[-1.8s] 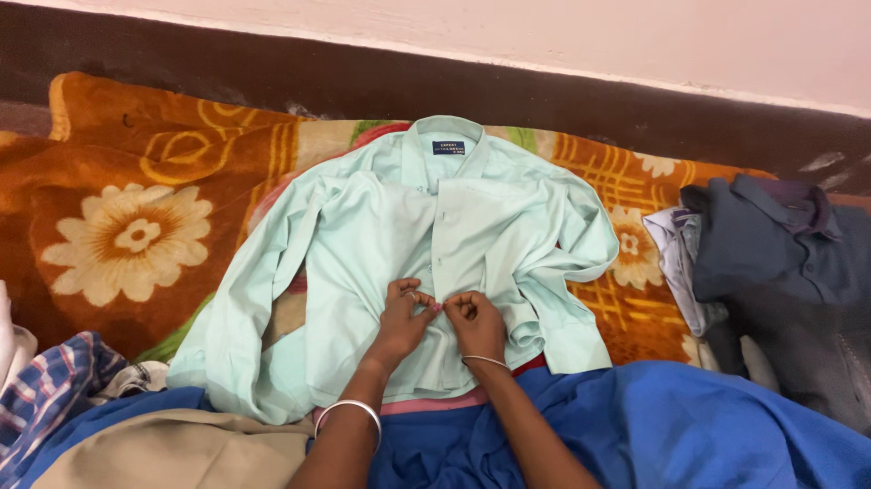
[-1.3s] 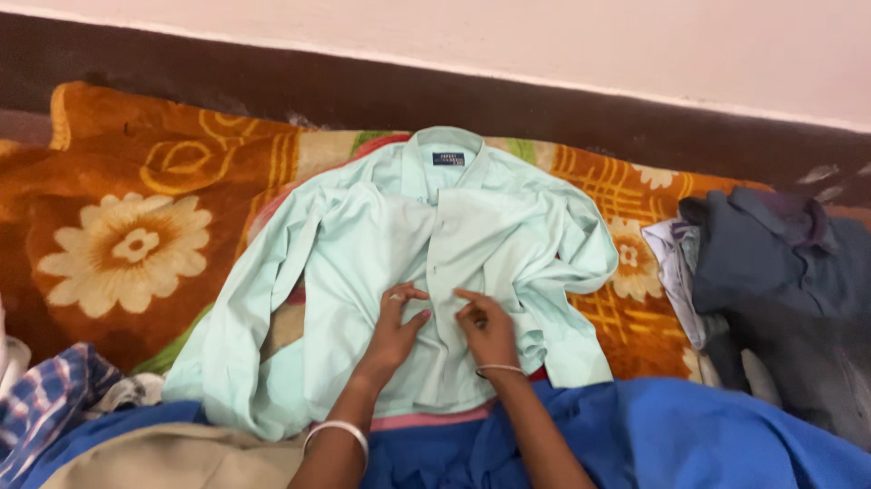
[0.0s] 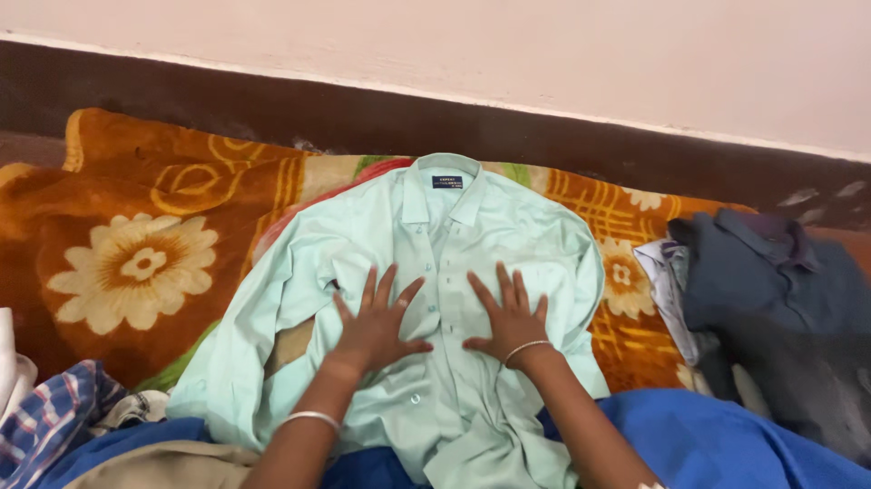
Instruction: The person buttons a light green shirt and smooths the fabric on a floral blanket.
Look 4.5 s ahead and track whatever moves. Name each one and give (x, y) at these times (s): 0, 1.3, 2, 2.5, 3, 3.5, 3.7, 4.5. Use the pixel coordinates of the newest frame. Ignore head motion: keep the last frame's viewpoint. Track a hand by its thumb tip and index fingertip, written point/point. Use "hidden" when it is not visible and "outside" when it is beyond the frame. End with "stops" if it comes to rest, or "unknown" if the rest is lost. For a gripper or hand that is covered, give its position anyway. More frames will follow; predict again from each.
light green button-up shirt: (435, 306) (428, 382) (432, 372) (442, 375) (682, 392) (614, 341) (735, 364) (496, 334)
left hand: (429, 352)/(414, 288) (398, 340)/(388, 312) (375, 305)/(362, 289) (338, 298)/(320, 302) unknown
right hand: (464, 348)/(474, 278) (479, 348)/(485, 334) (497, 297)/(521, 256) (560, 269)/(570, 273) outside outside outside (600, 177)/(602, 178)

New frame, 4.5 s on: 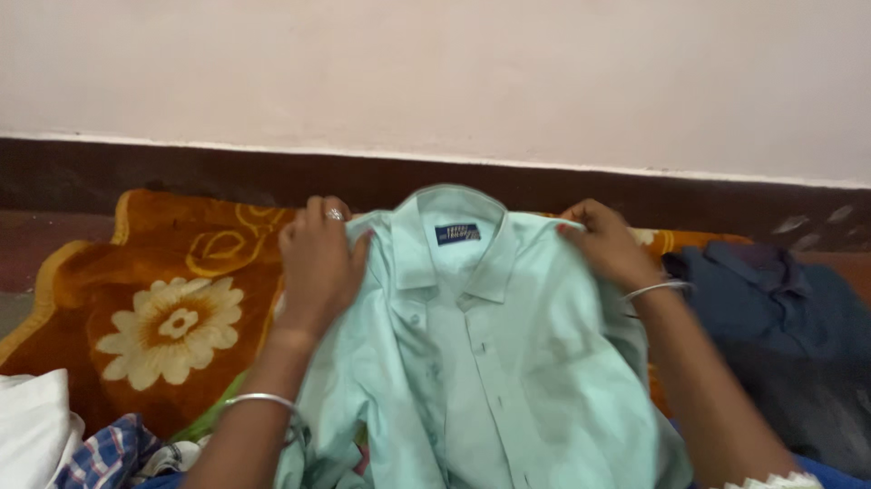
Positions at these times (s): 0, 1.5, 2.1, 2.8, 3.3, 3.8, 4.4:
light green button-up shirt: (470, 374) (435, 374) (440, 378) (440, 385) stops
left hand: (363, 227)/(347, 226) (417, 314)/(415, 305) (441, 322)/(434, 319) (435, 337)/(437, 331) (433, 339)/(438, 329) (432, 333)/(422, 325) (432, 337)/(422, 327)
right hand: (558, 225)/(561, 224) (435, 312)/(455, 328) (464, 331)/(461, 328) (450, 345)/(447, 338) (442, 344)/(445, 343) (437, 343)/(441, 341) (447, 340)/(442, 341)

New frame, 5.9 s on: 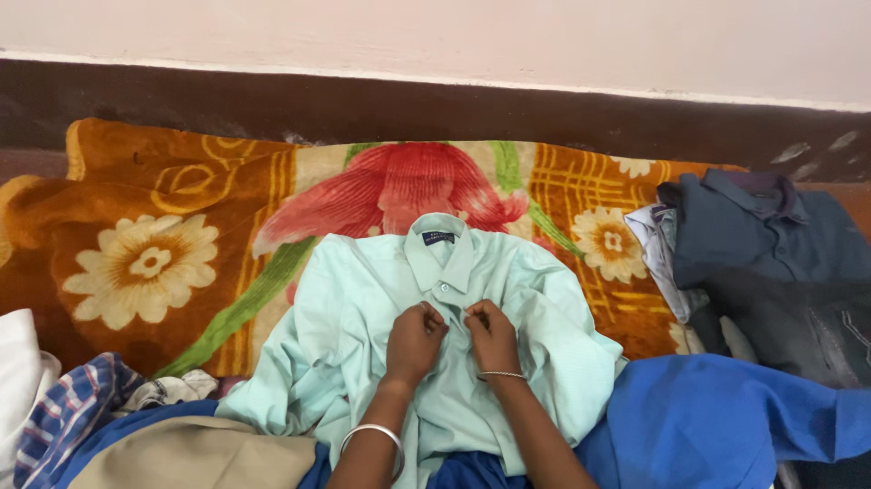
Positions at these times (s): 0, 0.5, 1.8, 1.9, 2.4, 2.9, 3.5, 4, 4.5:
light green button-up shirt: (442, 346) (443, 345) (438, 344) (439, 344) (435, 344) (433, 357) (431, 298) (435, 294) (437, 293)
left hand: (444, 327)/(437, 325) (447, 318)/(450, 315) (443, 313)/(434, 309) (444, 317)/(430, 307) (435, 315)/(414, 315) (366, 279)/(334, 250) (395, 239)/(375, 199) (416, 293)/(411, 290) (435, 279)/(431, 274)
right hand: (469, 317)/(467, 317) (473, 319)/(462, 316) (447, 328)/(449, 316) (449, 327)/(449, 314) (454, 320)/(449, 311) (500, 296)/(531, 255) (502, 219)/(509, 206) (457, 311)/(463, 305) (455, 313)/(461, 311)

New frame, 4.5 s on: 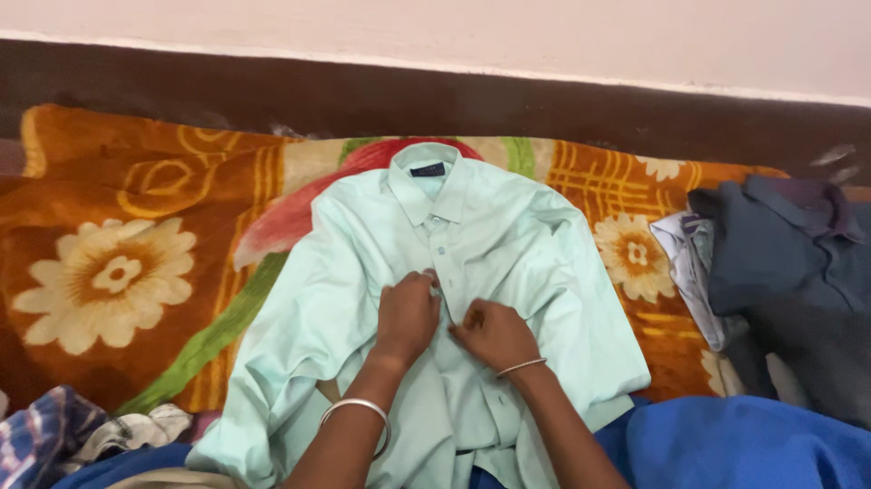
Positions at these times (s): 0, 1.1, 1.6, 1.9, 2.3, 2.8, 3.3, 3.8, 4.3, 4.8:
left hand: (440, 297)/(436, 290) (437, 297)/(434, 299) (433, 298)/(435, 293) (437, 296)/(439, 291) (433, 295)/(434, 291) (435, 299)/(433, 290) (430, 297)/(421, 289) (422, 332)/(417, 322) (427, 343)/(422, 331) (466, 352)/(457, 341)
right hand: (462, 336)/(470, 333) (446, 295)/(449, 293) (458, 298)/(459, 289) (455, 296)/(449, 293) (451, 303)/(444, 297) (438, 302)/(441, 299) (453, 299)/(450, 298) (464, 317)/(473, 311) (473, 325)/(473, 324) (477, 330)/(473, 326)

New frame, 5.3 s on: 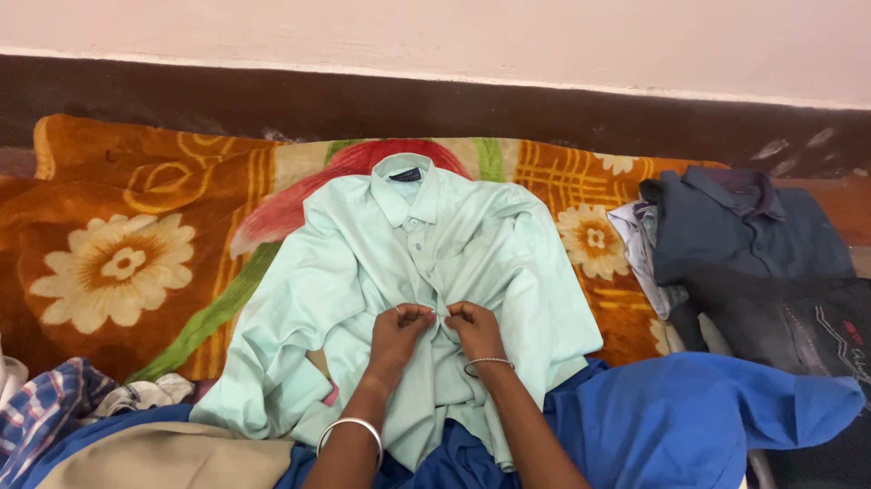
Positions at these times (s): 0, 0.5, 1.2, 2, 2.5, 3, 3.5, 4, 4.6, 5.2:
left hand: (432, 316)/(433, 314) (433, 316)/(434, 314) (432, 316)/(431, 316) (431, 315)/(430, 318) (424, 316)/(429, 314) (389, 299)/(371, 268) (382, 271)/(361, 234) (426, 317)/(428, 302) (417, 326)/(417, 316) (441, 308)/(441, 310)
right hand: (449, 321)/(445, 318) (447, 317)/(446, 311) (448, 311)/(447, 322) (432, 320)/(438, 317) (443, 317)/(440, 310) (466, 300)/(478, 268) (467, 265)/(479, 234) (462, 290)/(473, 268) (466, 302)/(466, 302) (457, 305)/(454, 298)

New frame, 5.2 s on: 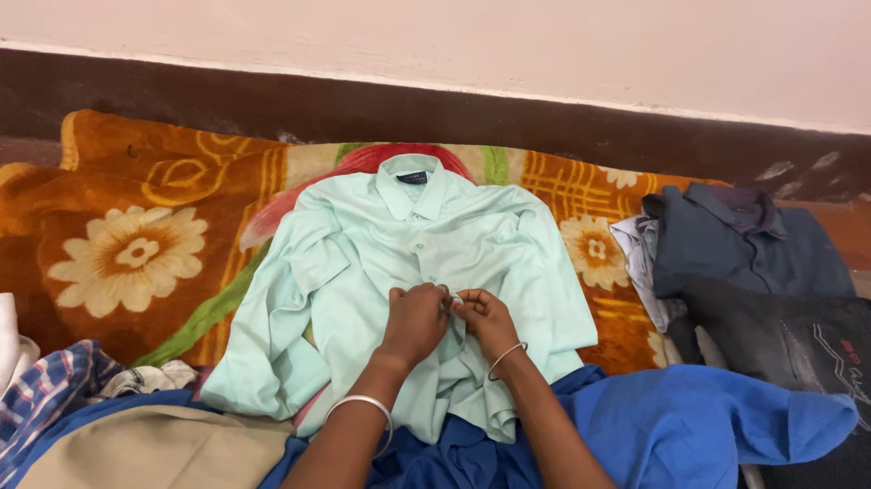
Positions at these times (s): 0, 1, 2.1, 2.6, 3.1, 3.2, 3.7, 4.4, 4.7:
left hand: (442, 308)/(443, 310) (439, 322)/(439, 309) (439, 323)/(432, 316) (442, 326)/(433, 318) (438, 326)/(437, 322) (437, 326)/(437, 321) (436, 319)/(438, 319) (437, 321)/(425, 311) (428, 317)/(418, 296)
right hand: (458, 307)/(456, 299) (448, 316)/(448, 314) (448, 321)/(453, 323) (453, 324)/(452, 329) (450, 324)/(447, 323) (446, 328)/(447, 324) (446, 325)/(448, 320) (452, 320)/(449, 317) (468, 311)/(474, 280)

